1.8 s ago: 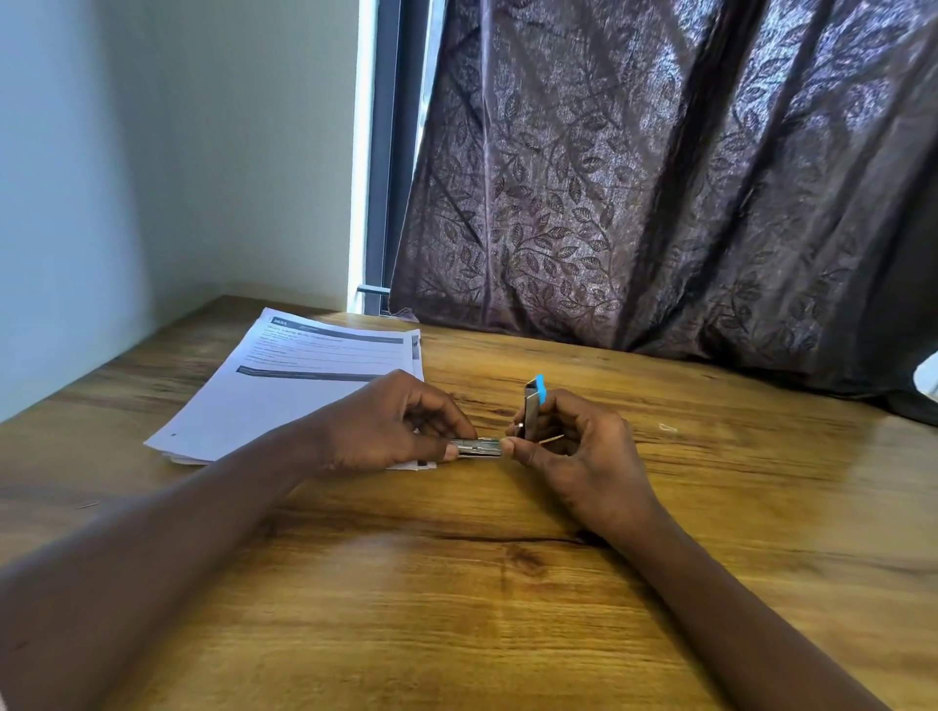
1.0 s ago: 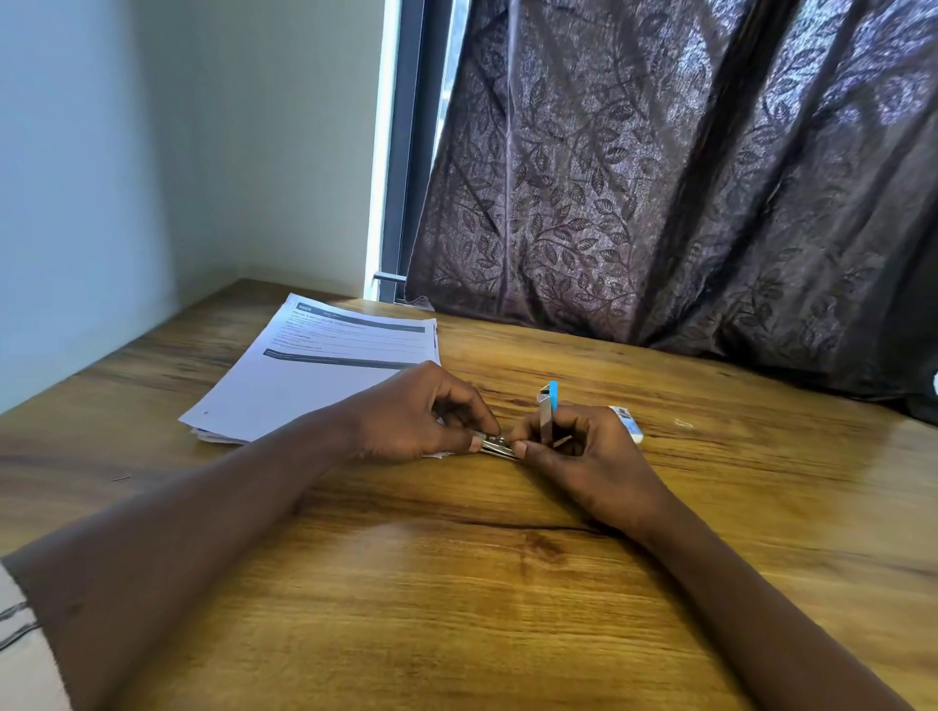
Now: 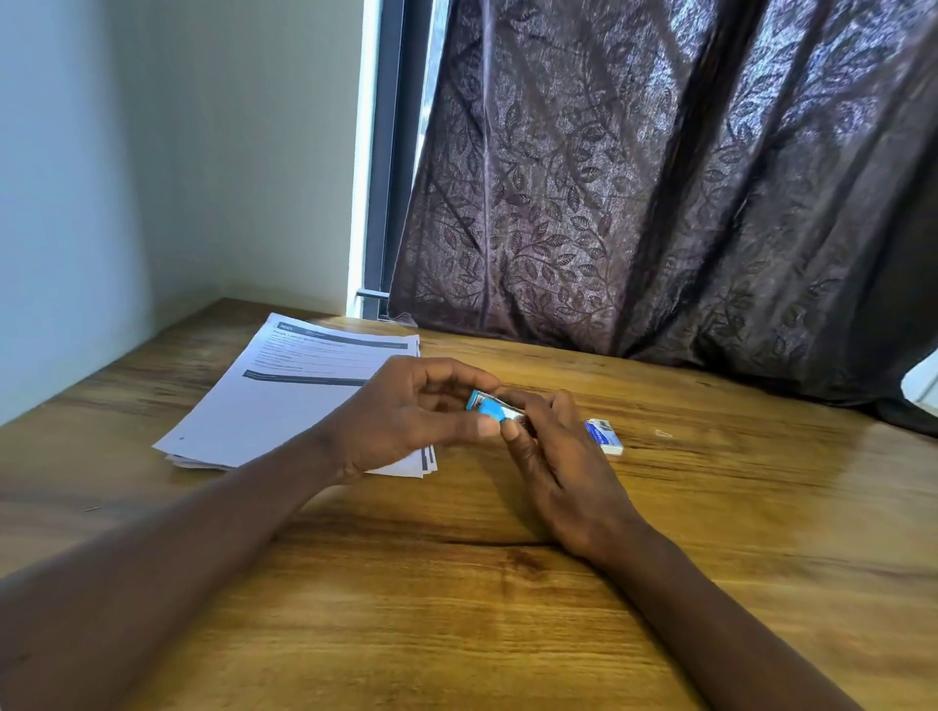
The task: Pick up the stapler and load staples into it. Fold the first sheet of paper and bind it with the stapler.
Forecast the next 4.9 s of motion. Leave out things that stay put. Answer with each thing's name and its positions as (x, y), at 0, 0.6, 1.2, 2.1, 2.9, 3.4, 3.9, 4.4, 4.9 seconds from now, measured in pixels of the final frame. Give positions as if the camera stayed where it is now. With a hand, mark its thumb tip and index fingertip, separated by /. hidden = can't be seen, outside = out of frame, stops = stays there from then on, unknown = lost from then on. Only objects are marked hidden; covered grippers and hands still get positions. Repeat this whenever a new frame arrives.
small metal stapler with blue tips: (501, 410) (507, 415) (525, 427) hidden (495, 407) stops
printed sheet headed 3653 Desk Lamp: (300, 391) (300, 391) (300, 391) (300, 391) (332, 370) (390, 330) (423, 347) (458, 330) (426, 471)
left hand: (488, 425)/(495, 389) (487, 441)/(503, 384) (481, 436)/(479, 380) (369, 348)/(321, 326) (268, 318)/(261, 334) (306, 267)/(313, 268) (369, 315)/(360, 272) (380, 315)/(373, 302) (330, 493)/(348, 479)
right hand: (507, 425)/(496, 390) (507, 429)/(509, 389) (507, 435)/(524, 416) (416, 411)/(425, 384) (389, 428)/(391, 394) (468, 356)/(478, 321) (498, 341)/(510, 319) (527, 331)/(534, 325) (467, 512)/(471, 492)

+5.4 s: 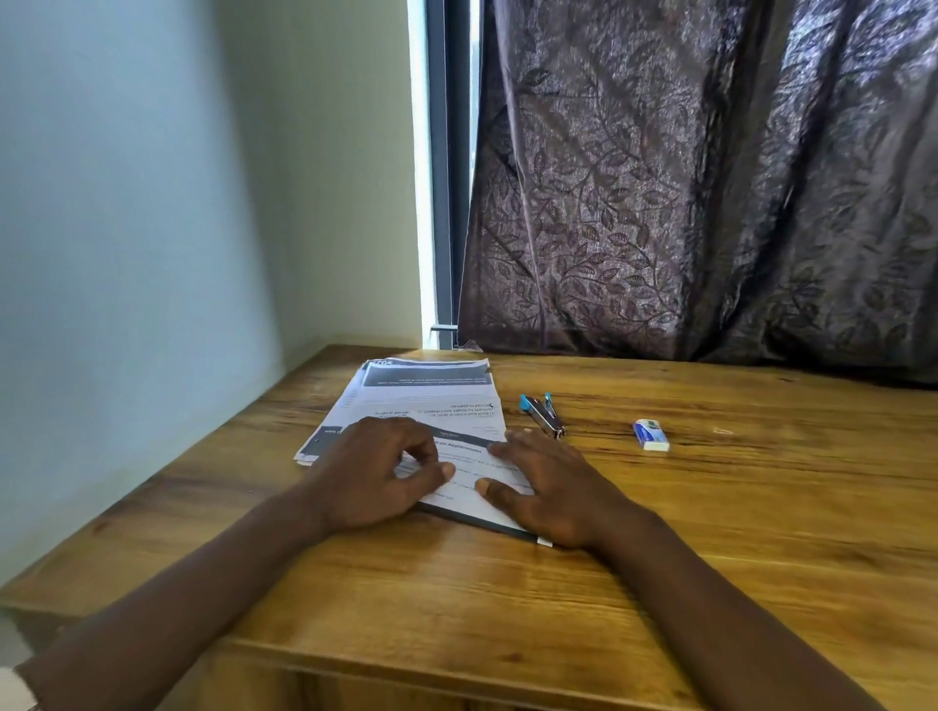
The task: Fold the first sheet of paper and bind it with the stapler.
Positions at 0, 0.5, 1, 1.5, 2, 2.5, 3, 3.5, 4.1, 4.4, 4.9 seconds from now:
small metal stapler with blue tips: (544, 415) (544, 415) (544, 415) (544, 415) (544, 415) (544, 415) (544, 415) (544, 415) (544, 415) (540, 407) (495, 358)
printed sheet headed 3653 Desk Lamp: (469, 479) (457, 474) (452, 474) (455, 465) (460, 472) (448, 467) (457, 453) (575, 497) (571, 507) (567, 506) (563, 499)
left hand: (451, 467)/(433, 467) (450, 486)/(445, 439) (385, 464)/(386, 422) (371, 469)/(408, 436) (374, 471)/(409, 436) (429, 407)/(407, 398) (422, 382)/(434, 366) (494, 439)/(496, 418) (508, 391)/(541, 372) (535, 418)/(575, 409) (500, 367)/(504, 370)
right hand: (479, 480)/(487, 437) (464, 488)/(465, 441) (465, 490)/(464, 442) (403, 462)/(441, 424) (459, 475)/(504, 429) (455, 480)/(496, 434) (459, 455)/(486, 400) (514, 425)/(520, 424) (515, 438)/(518, 434) (514, 435)/(519, 431) (510, 428)/(514, 419)

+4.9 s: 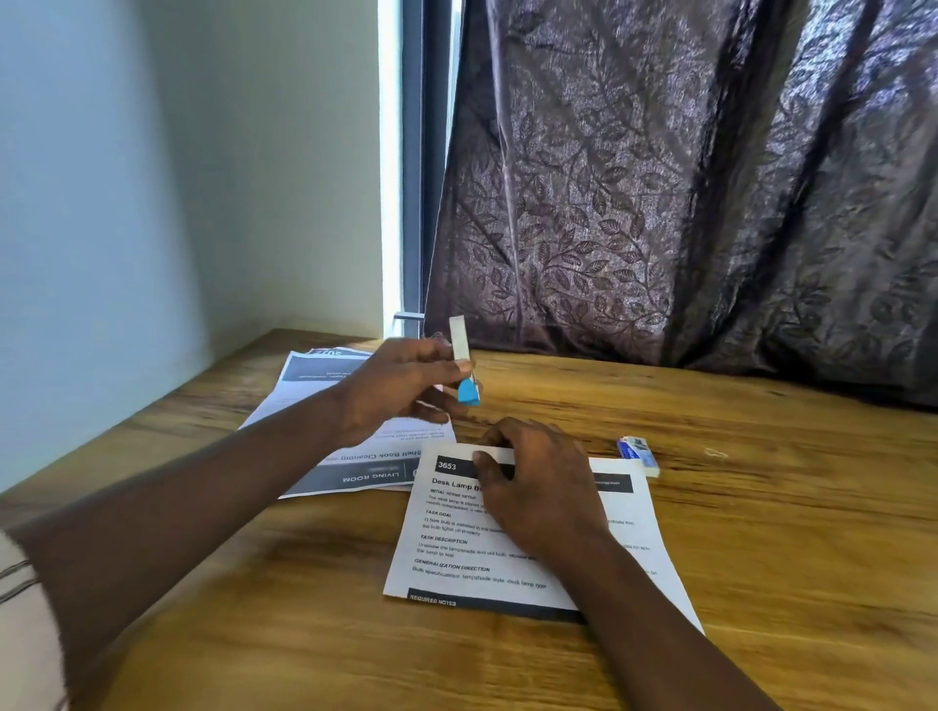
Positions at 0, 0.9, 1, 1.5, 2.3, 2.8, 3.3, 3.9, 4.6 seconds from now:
small metal stapler with blue tips: (462, 361) (454, 409) (456, 412) (454, 415) (455, 414) (422, 396) (409, 446) stops
printed sheet headed 3653 Desk Lamp: (535, 535) (539, 530) (540, 532) (539, 532) (546, 532) (547, 532) (549, 528) (592, 425) (691, 392)
left hand: (468, 371)/(472, 374) (452, 406)/(458, 417) (453, 411)/(460, 416) (455, 419)/(458, 418) (457, 415)/(457, 421) (424, 389)/(419, 388) (434, 395)/(421, 407) (497, 371)/(506, 358) (626, 454)/(596, 392)
right hand: (475, 446)/(482, 435) (475, 444)/(473, 428) (474, 444)/(472, 426) (463, 440)/(472, 428) (478, 447)/(478, 435) (478, 447)/(476, 440) (489, 440)/(486, 432) (681, 380)/(782, 337) (781, 396)/(782, 398)

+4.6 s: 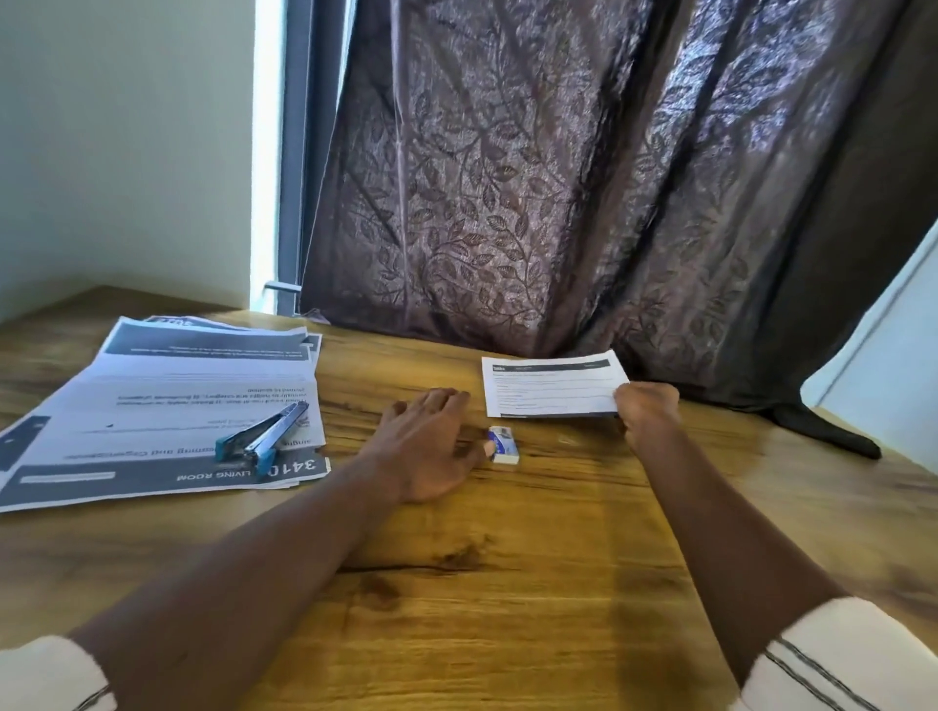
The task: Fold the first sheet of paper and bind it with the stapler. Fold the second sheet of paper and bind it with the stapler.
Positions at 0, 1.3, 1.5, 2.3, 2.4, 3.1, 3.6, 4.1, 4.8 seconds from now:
small metal stapler with blue tips: (267, 437) (267, 437) (267, 437) (300, 445) (319, 444) (364, 456) stops
printed sheet headed 3410 Living Room: (176, 408) (176, 408) (176, 408) (176, 408) (176, 408) (175, 405) (170, 406) (138, 389) (33, 337)
left hand: (492, 444)/(470, 384) (436, 377)/(423, 333) (282, 353)/(261, 316) (205, 395)/(184, 370) (206, 396)/(185, 371) (206, 396)/(181, 369) (211, 396)/(177, 361) (225, 355)/(193, 271) (141, 282)/(130, 243)
right hand: (622, 393)/(622, 394) (487, 407)/(498, 365) (384, 429)/(380, 397) (300, 421)/(304, 422) (326, 423)/(324, 425) (276, 363)/(316, 369) (280, 368)/(323, 361) (264, 309)/(289, 278) (247, 322)/(313, 269)

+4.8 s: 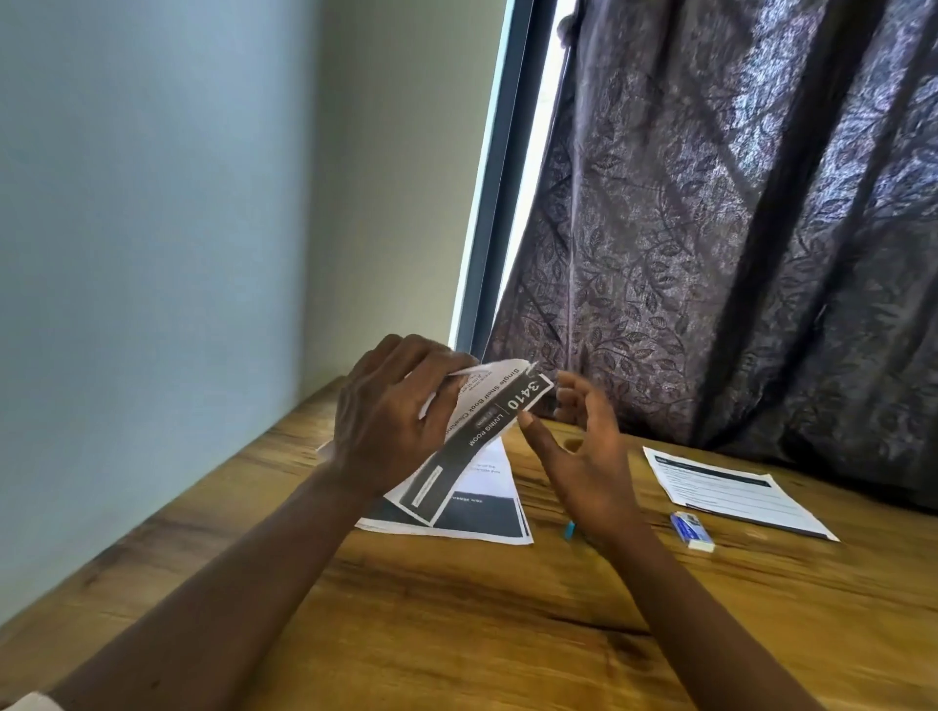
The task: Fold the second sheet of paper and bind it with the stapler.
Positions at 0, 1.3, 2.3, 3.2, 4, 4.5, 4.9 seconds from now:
printed sheet headed 3410 Living Room: (462, 425) (487, 475) (556, 442) (484, 484) (462, 537) (462, 528) (450, 525)
left hand: (463, 386)/(454, 360) (481, 429)/(471, 390) (515, 457)/(487, 410) (438, 454)/(463, 433) (454, 481)/(458, 442) (442, 539)/(432, 483) (354, 499)/(335, 453)
right hand: (521, 413)/(555, 373) (535, 450)/(550, 413) (587, 434)/(598, 418) (549, 444)/(564, 428) (460, 514)/(460, 481) (445, 516)/(439, 477) (445, 516)/(438, 480)

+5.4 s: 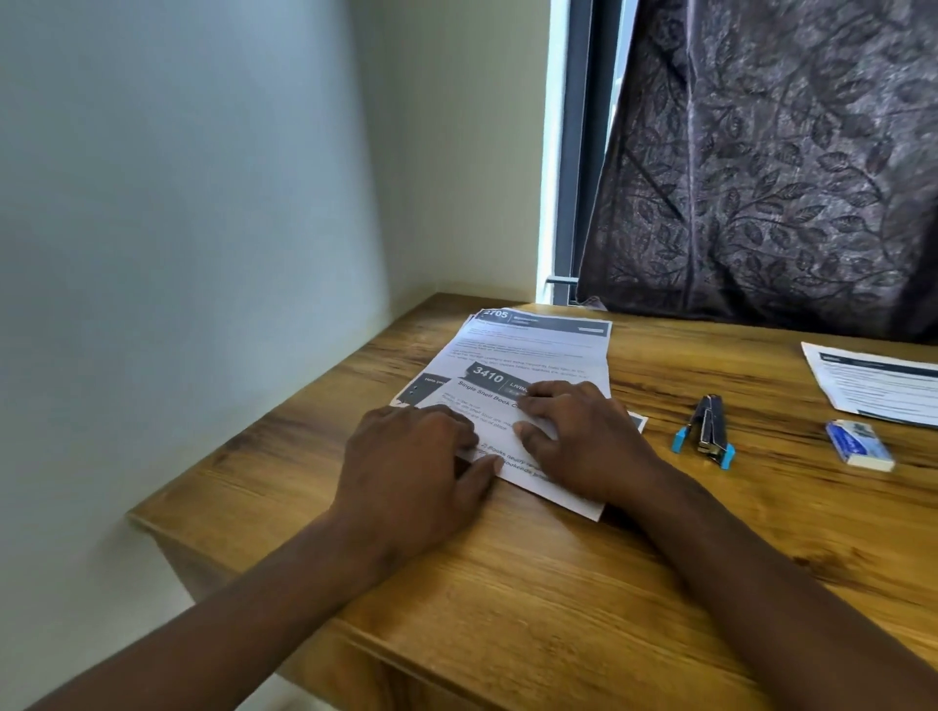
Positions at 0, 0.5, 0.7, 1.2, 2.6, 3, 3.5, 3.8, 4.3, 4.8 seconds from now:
small metal stapler with blue tips: (706, 431) (706, 431) (706, 431) (706, 431) (706, 431) (706, 431) (710, 412) (673, 374) (615, 376) (614, 358)
printed sheet headed 3410 Living Room: (520, 435) (517, 438) (524, 429) (525, 424) (667, 489) (849, 559) (860, 560) (857, 545) (795, 523) (780, 530)
left hand: (504, 450)/(478, 434) (591, 495)/(485, 472) (614, 518)/(497, 477) (505, 363)/(472, 351) (567, 371)/(582, 361) (642, 389)/(649, 374) (680, 424)/(741, 418) (666, 388)/(681, 368) (613, 392)/(641, 359) (604, 368)/(619, 339)
right hand: (512, 418)/(513, 391) (519, 432)/(524, 402) (528, 415)/(546, 392) (535, 413)/(586, 391) (613, 377)/(613, 387) (748, 428)/(769, 451) (763, 435)/(782, 452) (757, 420)/(768, 435) (682, 408)/(684, 402) (670, 416)/(677, 411)

